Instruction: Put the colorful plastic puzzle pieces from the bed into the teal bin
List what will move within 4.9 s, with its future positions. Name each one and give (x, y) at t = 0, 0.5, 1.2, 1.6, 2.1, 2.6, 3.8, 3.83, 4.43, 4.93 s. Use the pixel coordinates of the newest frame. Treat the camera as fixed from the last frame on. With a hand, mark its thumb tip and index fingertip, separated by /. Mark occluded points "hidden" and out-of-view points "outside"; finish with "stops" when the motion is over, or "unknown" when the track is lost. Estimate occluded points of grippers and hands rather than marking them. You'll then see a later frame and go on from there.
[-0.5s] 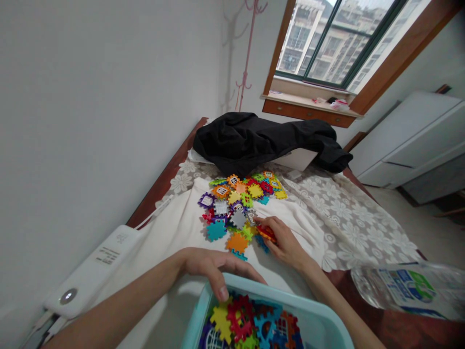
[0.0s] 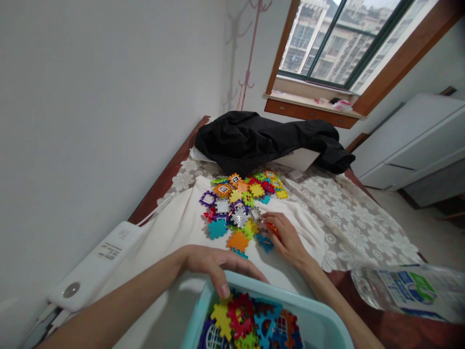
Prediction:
teal plastic bin: (266, 316) (265, 317) (264, 318) (265, 319) (264, 320) (265, 320) (266, 323) stops
handful of red, orange and mixed puzzle pieces: (270, 231) (265, 232) (267, 231) (268, 231) (267, 234) (271, 229) (276, 238) (277, 238) (329, 248) outside
right hand: (270, 231)/(262, 221) (263, 250)/(262, 220) (260, 249)/(264, 213) (262, 260)/(261, 217) (262, 244)/(260, 228) (272, 229)/(262, 221) (273, 242)/(262, 233) (273, 241)/(262, 233) (320, 249)/(307, 246) (306, 303)/(288, 276)

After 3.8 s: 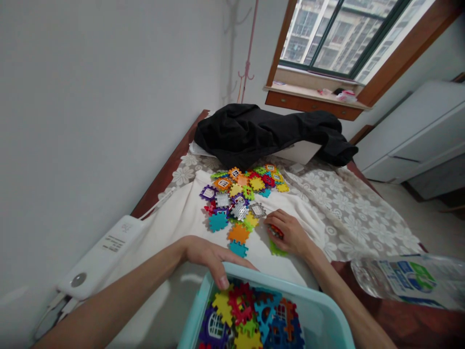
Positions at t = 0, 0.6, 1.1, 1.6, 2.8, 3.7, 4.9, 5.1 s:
handful of red, orange and mixed puzzle pieces: (276, 231) (327, 238) (242, 335) (242, 335) hidden hidden hidden hidden
handful of orange, green and teal puzzle pieces: hidden (290, 234) (290, 234) (288, 240) (229, 248) (252, 234) (251, 241) (254, 243)
left hand: (216, 303)/(261, 281) (219, 302)/(262, 280) (222, 301)/(262, 280) (224, 303)/(262, 291) (231, 325)/(283, 289) (230, 319)/(280, 290) stops
right hand: (272, 233)/(262, 225) (317, 239)/(305, 237) (303, 290)/(286, 266) (286, 248)/(283, 233) (234, 257)/(228, 248) (247, 240)/(241, 223) (242, 247)/(243, 235) (247, 242)/(247, 237)

